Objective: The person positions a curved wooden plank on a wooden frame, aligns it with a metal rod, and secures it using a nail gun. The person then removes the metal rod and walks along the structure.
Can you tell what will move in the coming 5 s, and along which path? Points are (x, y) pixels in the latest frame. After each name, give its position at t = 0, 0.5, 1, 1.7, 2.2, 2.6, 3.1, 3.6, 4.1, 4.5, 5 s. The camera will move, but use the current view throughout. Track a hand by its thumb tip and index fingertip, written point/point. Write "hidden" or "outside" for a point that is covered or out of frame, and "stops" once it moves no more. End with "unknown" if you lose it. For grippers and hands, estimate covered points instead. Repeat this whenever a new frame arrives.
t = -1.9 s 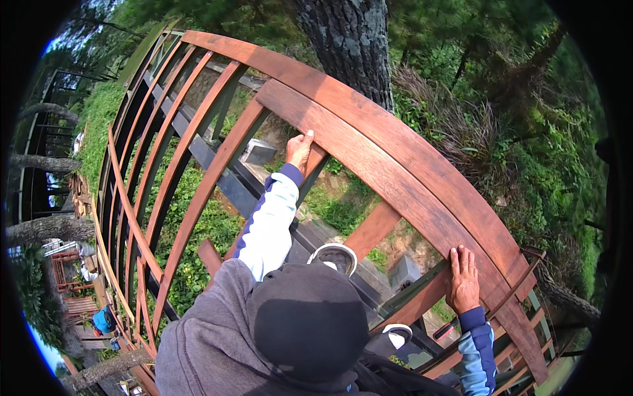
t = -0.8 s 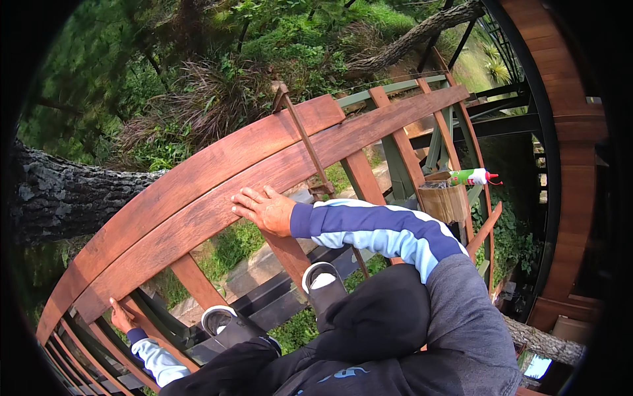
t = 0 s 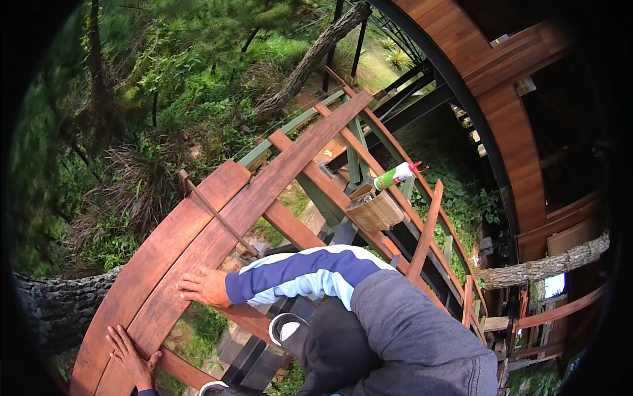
right hand: (206, 303)/(181, 294) (206, 302)/(181, 293) (207, 301)/(181, 293) (214, 299)/(184, 292) (217, 298)/(184, 291) (219, 297)/(185, 291) (218, 298)/(186, 291) (201, 293)/(175, 280) stops

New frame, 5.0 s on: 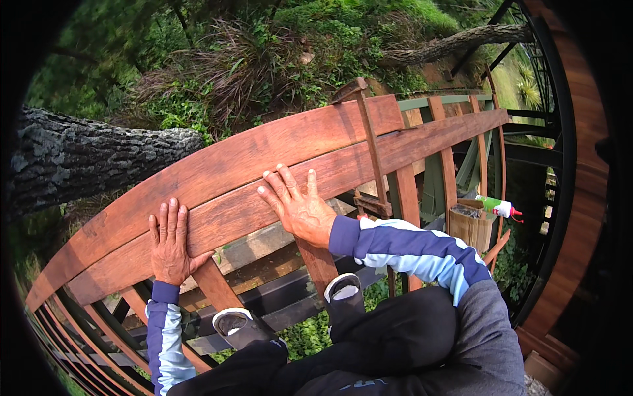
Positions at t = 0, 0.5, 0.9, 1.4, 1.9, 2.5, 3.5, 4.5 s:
right hand: (285, 212)/(264, 186) (280, 212)/(261, 185) (285, 212)/(264, 186) (291, 236)/(264, 213) (292, 236)/(262, 210) (295, 233)/(258, 208) (291, 229)/(259, 208) (290, 227)/(261, 209)

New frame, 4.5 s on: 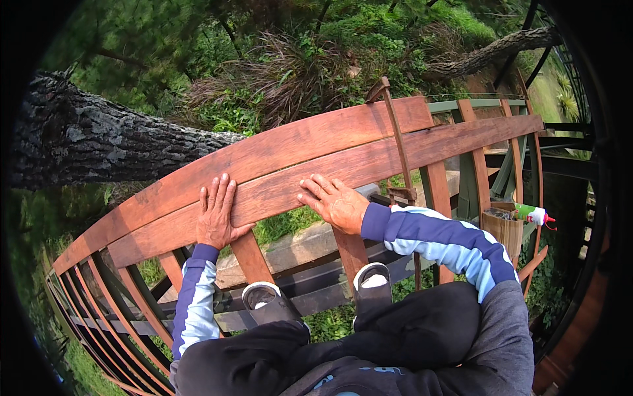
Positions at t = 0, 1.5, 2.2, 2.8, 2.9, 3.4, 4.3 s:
right hand: (327, 213)/(302, 193) (325, 220)/(300, 197) (325, 218)/(299, 198) (323, 221)/(298, 202) (323, 220)/(298, 201) (335, 211)/(307, 196) (341, 188)/(312, 163)

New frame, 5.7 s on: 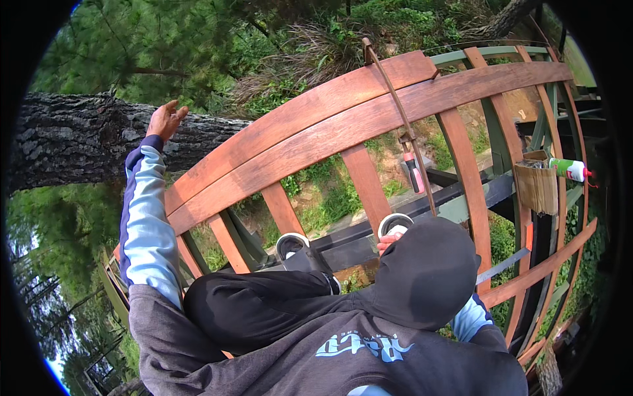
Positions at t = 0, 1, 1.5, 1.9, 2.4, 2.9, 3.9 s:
left hand: (189, 110)/(177, 102) (279, 150)/(265, 107) (280, 144)/(269, 113) (271, 134)/(264, 110) (270, 132)/(263, 104) (283, 145)/(270, 117) (283, 144)/(271, 116)
right hand: (404, 231)/(384, 234) (435, 194)/(415, 168) (443, 308)/(459, 257) (432, 298)/(464, 249) (437, 298)/(466, 248) (450, 311)/(472, 262) unknown

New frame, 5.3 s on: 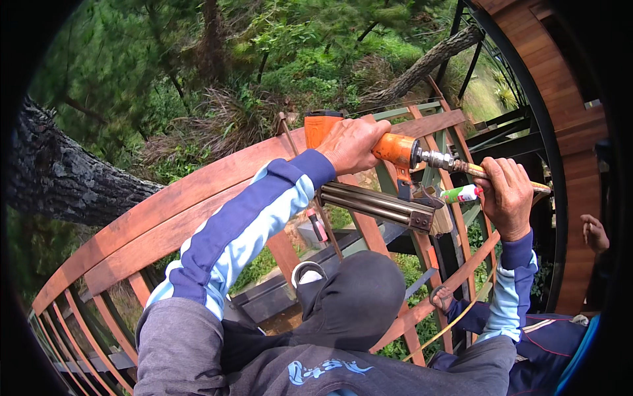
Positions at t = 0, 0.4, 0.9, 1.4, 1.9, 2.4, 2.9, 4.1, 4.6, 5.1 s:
orange pneumatic nail gun: (368, 163) (392, 173) (419, 219) (395, 200) (378, 177) (366, 174) (367, 174) (368, 173) (371, 173) (372, 167)
left hand: (378, 154)/(380, 138) (422, 193)/(426, 185) (427, 264)/(437, 260) (426, 263)/(434, 248) (237, 218)/(237, 198) (236, 226)/(239, 185) unknown
right hand: (477, 178)/(486, 165) (488, 214)/(443, 188) (474, 214)/(428, 206) (406, 205)/(398, 204) (375, 179)/(374, 181) (362, 178)/(357, 179) (362, 178)/(358, 177) (364, 175)/(360, 175) (367, 178)/(362, 177) (369, 170)/(364, 164)

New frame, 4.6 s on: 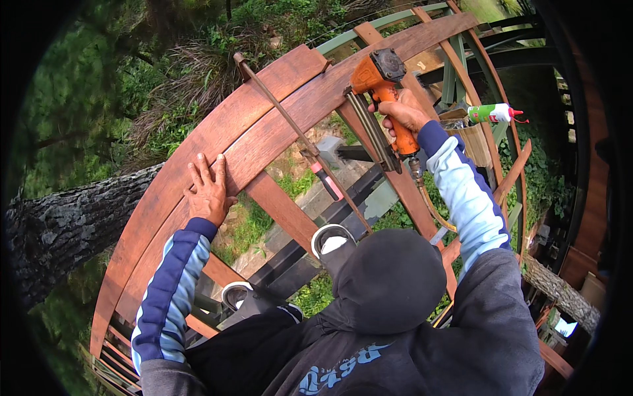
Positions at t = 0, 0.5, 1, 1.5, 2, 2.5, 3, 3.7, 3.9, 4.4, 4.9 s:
orange pneumatic nail gun: (384, 99) (383, 91) (373, 91) (372, 89) (372, 85) (368, 79) (365, 77) (362, 82) (360, 80) (370, 83) (367, 80)
right hand: (380, 108)/(374, 108) (382, 99)/(373, 89) (371, 100)/(363, 99) (369, 101)/(362, 101) (368, 95)/(362, 97) (366, 88)/(362, 88) (364, 88)/(360, 91) (358, 89)/(355, 92) (358, 90)/(355, 92) (366, 89)/(361, 90) (367, 87)/(367, 88)

